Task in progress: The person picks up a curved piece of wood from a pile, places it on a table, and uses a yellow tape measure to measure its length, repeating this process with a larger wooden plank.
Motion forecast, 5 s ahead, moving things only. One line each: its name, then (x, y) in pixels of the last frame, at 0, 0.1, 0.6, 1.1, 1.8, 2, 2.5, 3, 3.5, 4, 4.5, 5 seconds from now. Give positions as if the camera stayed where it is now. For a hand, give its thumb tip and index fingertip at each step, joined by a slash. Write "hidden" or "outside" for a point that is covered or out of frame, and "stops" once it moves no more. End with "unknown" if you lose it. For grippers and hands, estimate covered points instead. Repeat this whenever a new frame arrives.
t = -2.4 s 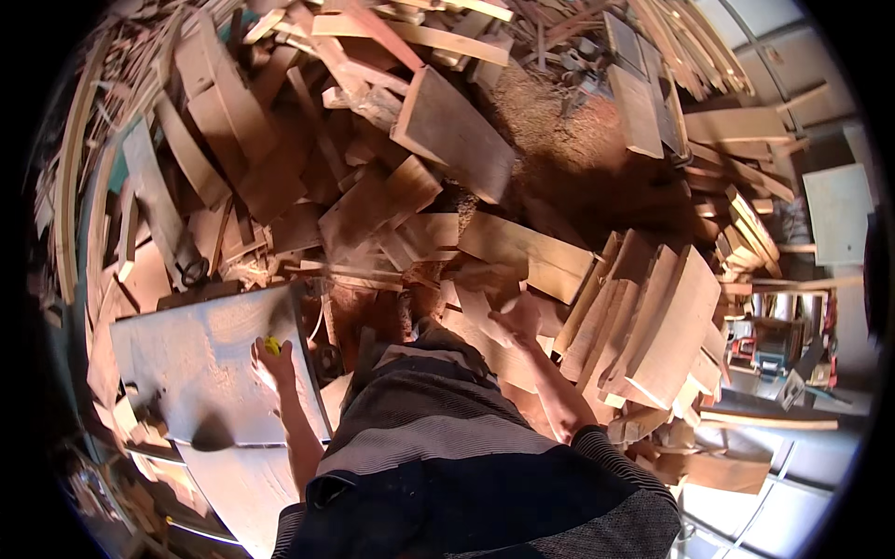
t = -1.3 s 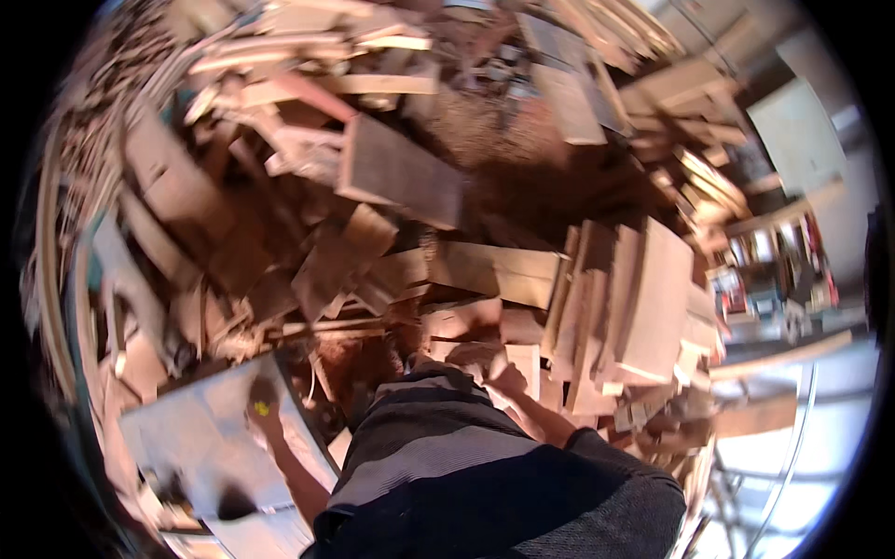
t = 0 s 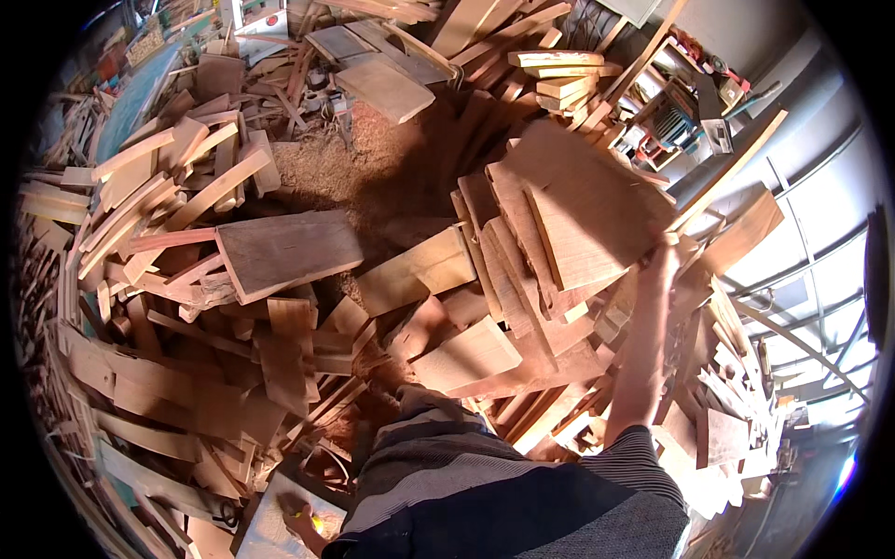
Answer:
yellow tape measure: (313, 521) (314, 519) (301, 524) (330, 533) (328, 530) (332, 533) (321, 516) (324, 528) (326, 531) (326, 529) (325, 526) (329, 532)
short wide wooden board: (590, 184) (637, 176) (619, 193) stops
left hand: (307, 508)/(286, 511) (306, 506)/(285, 507) (308, 507)/(288, 509) (321, 507)/(303, 519) (317, 500)/(300, 510) (320, 505)/(303, 515) (317, 495)/(301, 504) (317, 503)/(300, 514) stops
right hand: (657, 226)/(652, 228) (691, 208)/(683, 212) (520, 242)/(524, 243) (451, 363)/(457, 360) (403, 388)/(400, 381) (419, 368)/(419, 363) (430, 359)/(431, 357) (416, 380)/(418, 372) (416, 377)/(416, 370) (420, 377)/(419, 374) (420, 370)/(423, 364) (420, 371)/(417, 366)

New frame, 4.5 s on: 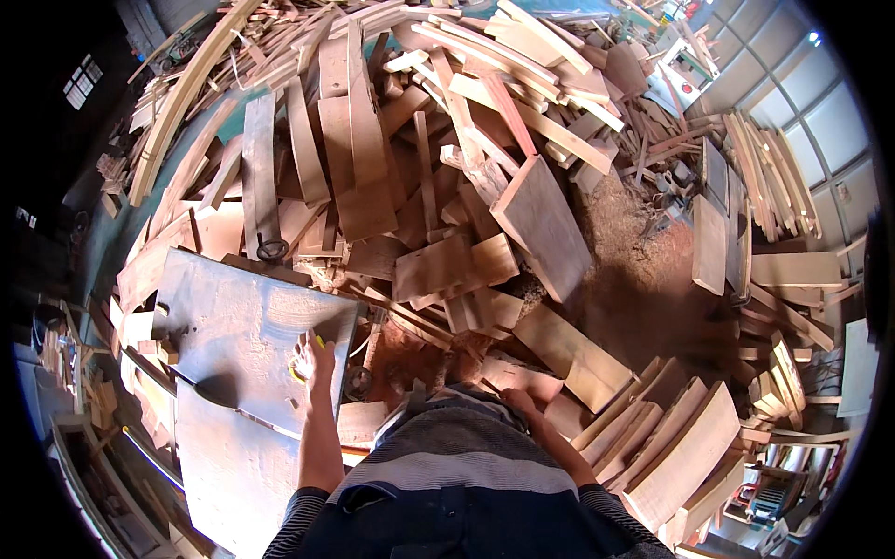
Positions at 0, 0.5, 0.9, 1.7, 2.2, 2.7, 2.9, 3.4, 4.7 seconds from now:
yellow tape measure: (303, 359) (299, 365) (305, 362) (311, 362) (417, 342) (427, 294) (440, 252) (449, 212) (439, 204)
left hand: (329, 345)/(311, 330) (327, 349)/(306, 333) (334, 344)/(314, 329) (338, 345)/(315, 338) (415, 345)/(413, 325) (373, 285)/(363, 284) (373, 273)/(358, 260) (367, 237)/(359, 240) (350, 203)/(358, 206)
right hand: (494, 401)/(498, 401) (492, 401)/(494, 396) (501, 398)/(502, 395) (491, 377)/(490, 370) (414, 354)/(407, 328) (417, 286)/(411, 272) (436, 244)/(440, 220) (434, 214)/(444, 203) (430, 214)/(441, 195)

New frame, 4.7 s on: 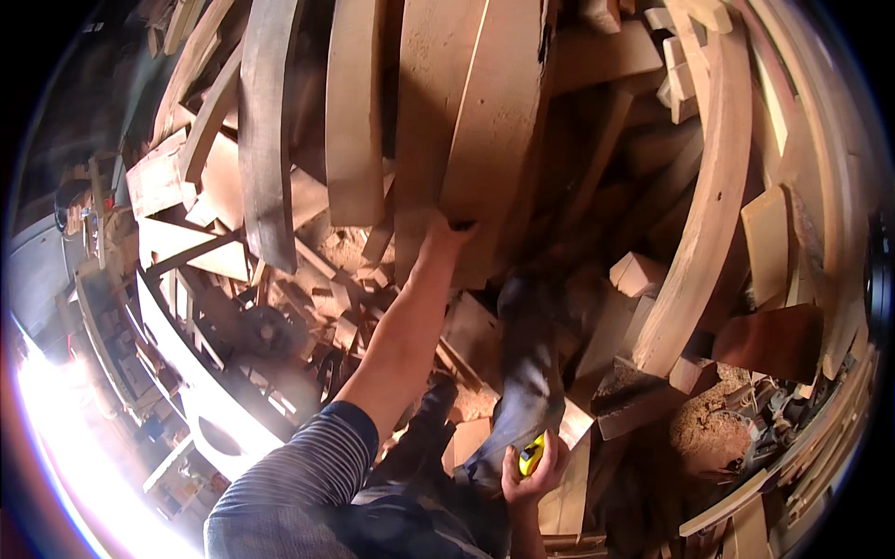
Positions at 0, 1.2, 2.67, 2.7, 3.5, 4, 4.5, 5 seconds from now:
yellow tape measure: (531, 454) (525, 442) (351, 509) (348, 509) (418, 537) hidden hidden hidden
long tapered rough-edged plank: (496, 112) (231, 496) (257, 550) (257, 550) (259, 536) (279, 519) (293, 528) (286, 549)
left hand: (437, 196)/(452, 193) (296, 448)/(316, 425) (271, 524)/(272, 520) (273, 522)/(274, 519) (277, 504)/(279, 502) (278, 500)/(276, 481) (282, 484)/(293, 476) (297, 515)/(302, 497)
right hand: (513, 448)/(551, 430) (525, 427)/(539, 409) (318, 492)/(333, 488) (316, 493)/(332, 489) (404, 533)/(397, 513) (491, 489)/(490, 485) (515, 490)/(524, 487) (493, 500)/(504, 493)

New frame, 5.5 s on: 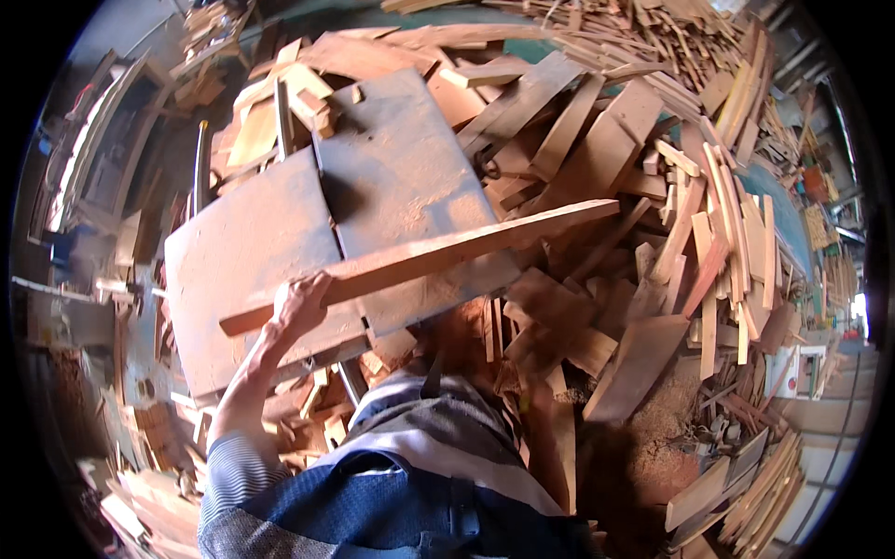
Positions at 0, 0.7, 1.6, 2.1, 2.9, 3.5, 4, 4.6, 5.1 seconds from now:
yellow tape measure: hidden (552, 304) (573, 264) (546, 284) (493, 261) (477, 227) (481, 222) (481, 222) (481, 215)
long tapered rough-edged plank: (420, 259) (393, 298) (429, 296) (407, 311) (347, 328) (349, 323) (345, 322) (348, 318) (336, 314)
left hand: (321, 299)/(330, 282) (305, 350)/(302, 331) (351, 314)/(334, 279) (307, 337)/(291, 302) (310, 375)/(290, 337) (297, 355)/(291, 338) (302, 356)/(290, 334) (295, 356)/(282, 335) (355, 338)/(342, 326)
right hand: (527, 375)/(527, 373) (555, 277)/(555, 286) (579, 235)/(568, 245) (548, 252)/(542, 262) (483, 240)/(487, 232) (477, 233)/(474, 210) (459, 263)/(458, 238) (447, 243)/(453, 214) (474, 219)/(484, 197)

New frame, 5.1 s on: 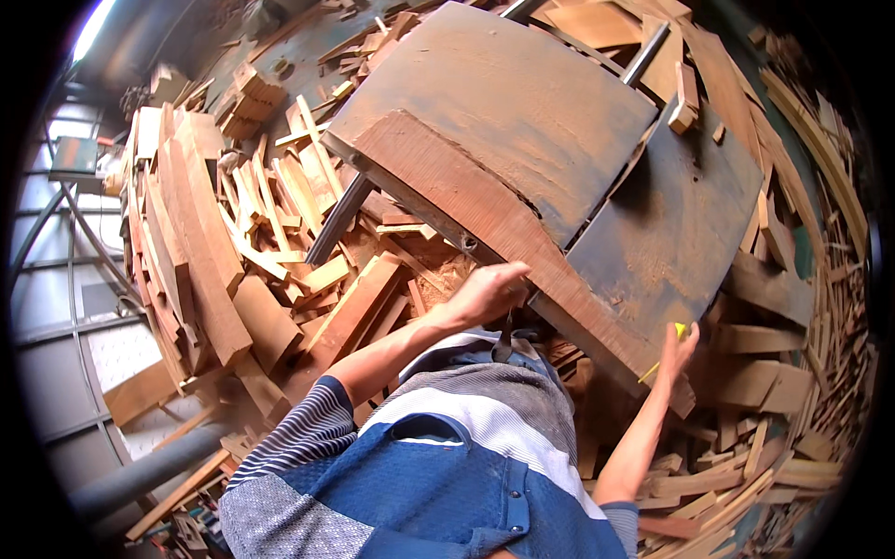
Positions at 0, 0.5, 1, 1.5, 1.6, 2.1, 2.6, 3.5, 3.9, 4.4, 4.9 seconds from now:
yellow tape measure: (680, 333) (534, 338) (528, 332) (485, 284) (487, 293) (567, 303) (597, 307) (598, 311) (606, 325) (616, 336) (614, 337)
long tapered rough-edged plank: (512, 235) (512, 235) (528, 232) (523, 252) stops
left hand: (523, 294)/(527, 274) (481, 233)/(478, 217) (405, 130)/(398, 125) (491, 268)/(504, 276) (492, 279)/(507, 285) (393, 140)/(394, 138) (382, 121)/(383, 117) (382, 124)/(381, 120) (393, 130)/(392, 127) (404, 137)/(402, 130) (404, 135)/(404, 132)
right hand: (671, 324)/(692, 319) (538, 352)/(536, 322) (533, 341)/(536, 321) (476, 293)/(496, 254) (477, 303)/(496, 262) (562, 319)/(574, 290) (591, 321)/(604, 294) (590, 323)/(603, 297) (598, 335)/(612, 309) (606, 348)/(622, 323) (606, 350)/(622, 324)

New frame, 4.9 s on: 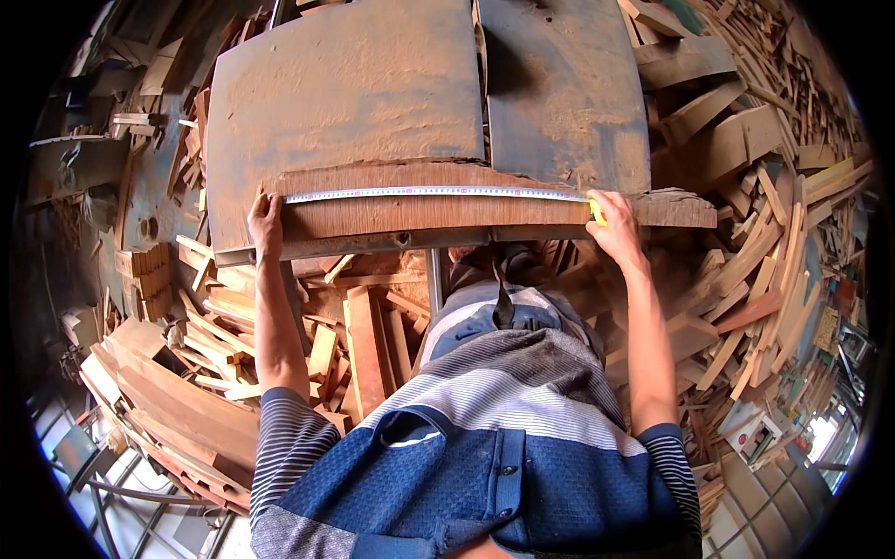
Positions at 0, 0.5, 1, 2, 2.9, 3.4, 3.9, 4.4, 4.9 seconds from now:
yellow tape measure: (596, 210) (597, 210) (552, 245) (596, 53) stops
long tapered rough-edged plank: (468, 198) (468, 198) (468, 198) (467, 206) (458, 124) (459, 111) (453, 92) (379, 74) (385, 129)
narrow wooden offcut: hidden hidden hidden hidden hidden hidden hidden (593, 110) (599, 174)
sliding metal saw table: (347, 109) (347, 109) (347, 109) (347, 109) (343, 48) (340, 38) (340, 31) (342, 21) (334, 64)
left hand: (276, 193)/(274, 190) (277, 193)/(277, 191) (375, 217)/(367, 187) (385, 233)/(390, 177) (378, 140)/(387, 83) (378, 124)/(387, 67) (378, 103)/(388, 48) (377, 90)/(392, 37) (376, 160)/(394, 96)
right hand: (596, 224)/(592, 193) (596, 223)/(591, 192) (547, 260)/(544, 213) (611, 227)/(614, 189) (618, 137)/(613, 101) (616, 122)/(610, 86) (613, 104)/(608, 68) (624, 122)/(612, 91) (615, 176)/(603, 153)

